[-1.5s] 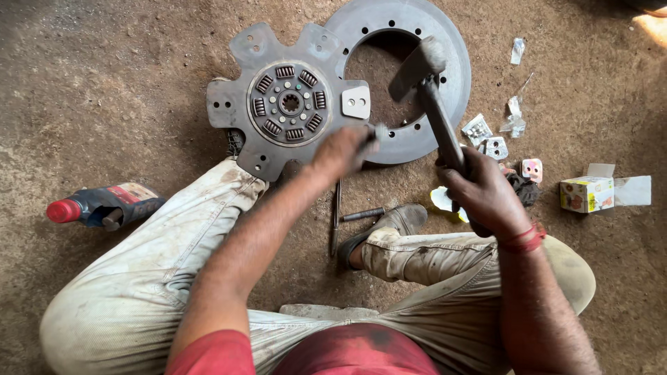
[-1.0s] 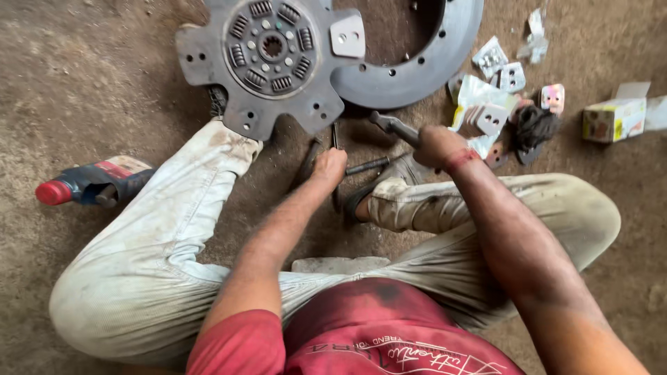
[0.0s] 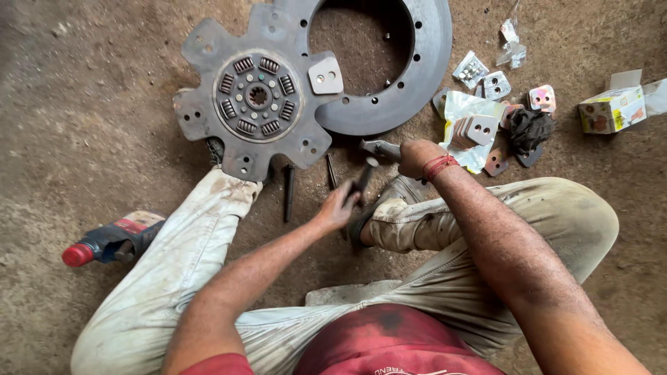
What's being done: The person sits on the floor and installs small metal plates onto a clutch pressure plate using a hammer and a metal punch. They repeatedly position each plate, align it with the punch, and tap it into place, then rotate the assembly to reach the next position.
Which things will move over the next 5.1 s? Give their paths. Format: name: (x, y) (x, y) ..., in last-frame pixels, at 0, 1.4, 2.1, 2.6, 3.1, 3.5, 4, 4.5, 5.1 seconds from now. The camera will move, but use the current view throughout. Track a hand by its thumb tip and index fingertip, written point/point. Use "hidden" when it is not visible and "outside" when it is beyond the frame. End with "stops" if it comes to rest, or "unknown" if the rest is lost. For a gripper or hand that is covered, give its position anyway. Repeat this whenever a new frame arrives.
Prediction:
hammer: (392, 152) (388, 153) (422, 115) (388, 96) (351, 76) (382, 82) (409, 63) (403, 59) (373, 72)
thick steel punch: (362, 180) (317, 70) (318, 66) (326, 60) (325, 62) (304, 59) (300, 56) (327, 69) (322, 72)
left hand: (361, 193)/(360, 188) (328, 77)/(323, 58) (328, 73)/(325, 46) (324, 69)/(330, 58) (328, 68)/(333, 43) (326, 53)/(326, 51) (322, 60)/(315, 54) (329, 82)/(332, 60) (331, 71)/(335, 54)
right hand: (407, 165)/(408, 163) (404, 170)/(404, 169) (432, 181)/(430, 171) (602, 206)/(593, 186) (392, 132)/(391, 126) (404, 147)/(402, 143) (415, 141)/(412, 136) (414, 145)/(410, 136) (394, 138)/(394, 136)

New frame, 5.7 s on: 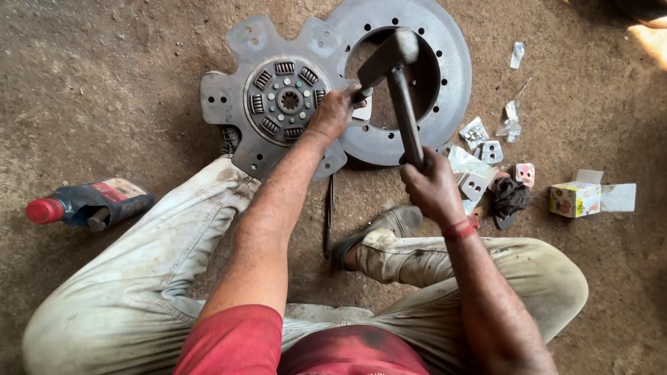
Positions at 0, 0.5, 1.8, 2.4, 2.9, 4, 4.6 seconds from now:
six-armed clutch disc: (290, 100) (290, 100) (290, 100) (290, 100) (287, 103) (440, 155) (457, 146)
hammer: (402, 104) (396, 116) (369, 118) (438, 140) (424, 159) stops
thick steel punch: (359, 96) (349, 94) (355, 230) (346, 234) stops
left hand: (352, 102)/(367, 84) (354, 93)/(365, 84) (344, 229)/(347, 234) (374, 177)/(368, 175) (241, 64)/(219, 71) (476, 113)/(448, 105) (380, 158)/(402, 115)
right hand: (408, 168)/(407, 165) (398, 168)/(399, 162) (371, 117)/(375, 132) (428, 140)/(437, 149) (335, 141)/(337, 147) (538, 131)/(476, 121) (538, 145)/(535, 149)

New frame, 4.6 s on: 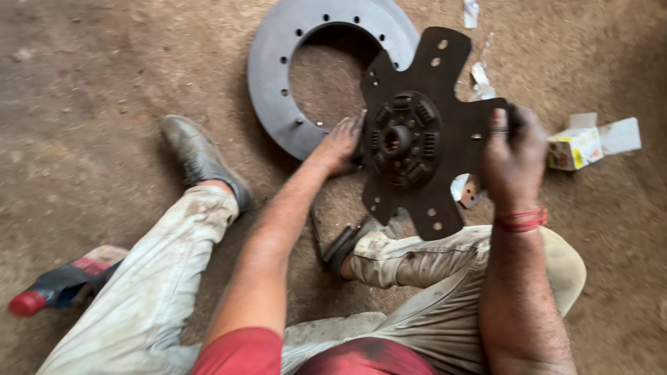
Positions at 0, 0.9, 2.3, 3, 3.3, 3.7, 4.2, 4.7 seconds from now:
six-armed clutch disc: (404, 141) (252, 139) stops
grey two-hole plate: hidden hidden hidden (348, 169) (329, 130) (347, 90) (319, 133) (318, 130)
copper plate with yellow sticker: hidden hidden hidden (341, 180) (364, 215) (368, 218) (371, 218) (345, 208)
left hand: (355, 157)/(363, 108) (179, 147)/(186, 111) (276, 266)/(275, 251) (326, 160)/(353, 154) (355, 194)/(369, 195) (366, 198)/(376, 198) (362, 198)/(373, 199) (336, 187)/(353, 187)
right hand: (497, 113)/(497, 116) (336, 111)/(328, 119) (449, 172)/(459, 154) (352, 192)/(336, 147) (340, 151)/(325, 115) (350, 103)/(355, 72) (341, 152)/(332, 120) (464, 135)/(465, 131)

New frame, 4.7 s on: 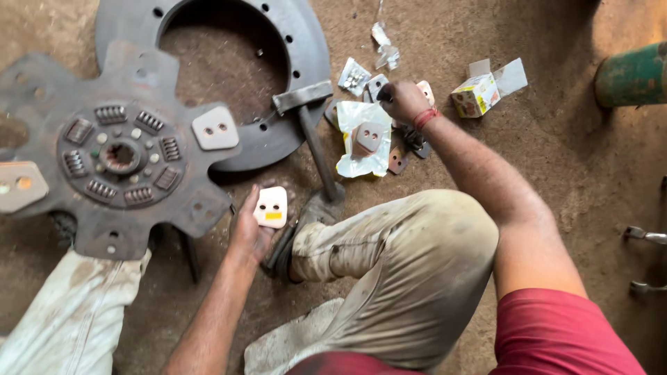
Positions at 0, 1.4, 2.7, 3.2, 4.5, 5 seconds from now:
copper plate with yellow sticker: (271, 206) (285, 233) (180, 277) (209, 291) (203, 276) (196, 293)
left hand: (254, 186)/(274, 181) (277, 213)/(292, 212) (141, 287)/(156, 256) (171, 306)/(190, 273) (197, 284)/(183, 255) (207, 304)/(187, 289)
right hand: (377, 100)/(377, 95) (359, 80)/(357, 76) (231, 264)/(224, 265) (236, 271)/(221, 269) (235, 259)/(218, 263) (227, 270)/(206, 272)

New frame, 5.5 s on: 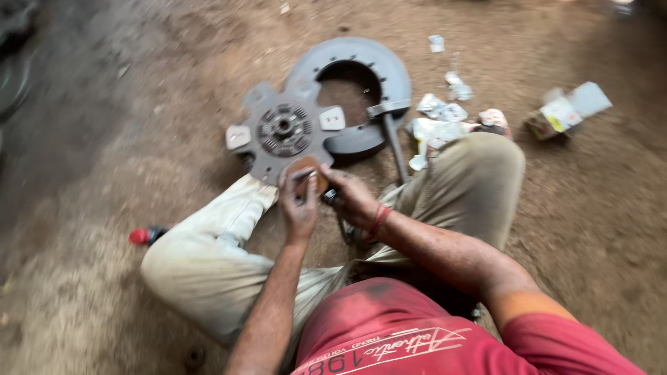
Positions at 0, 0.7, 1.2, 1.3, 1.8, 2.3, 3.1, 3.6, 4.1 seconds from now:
six-armed clutch disc: (285, 127) (284, 136) (281, 137) (280, 136) (278, 136) (278, 135) (278, 135) (278, 138) (279, 146)
grey two-hole plate: (331, 119) (338, 123) (335, 126) (335, 126) (333, 128) (333, 125) (331, 127) (330, 130) (332, 139)
copper plate with yellow sticker: (306, 177) (349, 141) hidden hidden hidden hidden hidden hidden hidden
left hand: (313, 178)/(309, 172) (339, 151)/(331, 104) (333, 152)/(331, 108) (331, 152)/(331, 107) (339, 152)/(333, 105) (344, 147)/(340, 104) (338, 151)/(330, 108) (323, 157)/(325, 134) (324, 164)/(327, 142)
right hand: (327, 165)/(316, 169) (358, 128)/(354, 135) (348, 113)/(337, 118) (346, 114)/(336, 117) (347, 117)/(337, 117) (344, 114)/(335, 117) (345, 115)/(334, 121) (342, 114)/(331, 121) (344, 129)/(335, 133)

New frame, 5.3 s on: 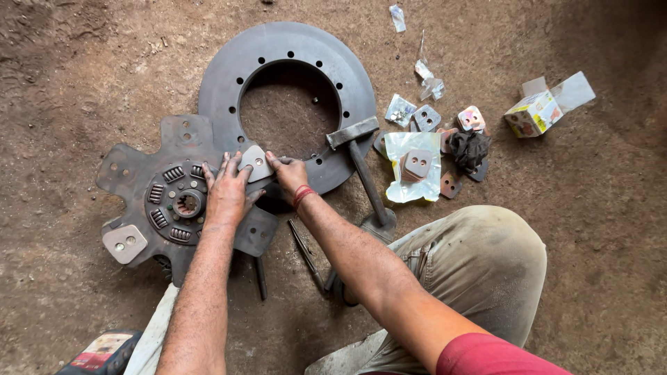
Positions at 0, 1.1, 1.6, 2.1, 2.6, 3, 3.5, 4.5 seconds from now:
hammer: (360, 165) (360, 165) (360, 165) (360, 165) (360, 165) (360, 165) (361, 156) (360, 137)
dark tapered punch: (260, 278) (260, 278) (260, 278) (260, 278) (260, 278) (260, 278) (255, 260) (242, 257)
grey two-hole plate: (255, 164) (263, 155) (265, 152) (262, 154) (264, 152) (265, 152) (265, 146) (265, 146)
left hand: (262, 196)/(250, 168) (267, 190)/(256, 165) (266, 190)/(255, 162) (312, 232)/(305, 217) (335, 248)/(338, 237) (338, 249)/(342, 242) (280, 270)/(279, 269) (258, 257)/(260, 256)
right hand: (261, 141)/(260, 154) (265, 144)/(269, 157) (285, 140)/(284, 140) (257, 164)/(255, 155) (261, 164)/(258, 159) (272, 161)/(256, 161) (358, 157)/(378, 131) (368, 151)/(378, 146)

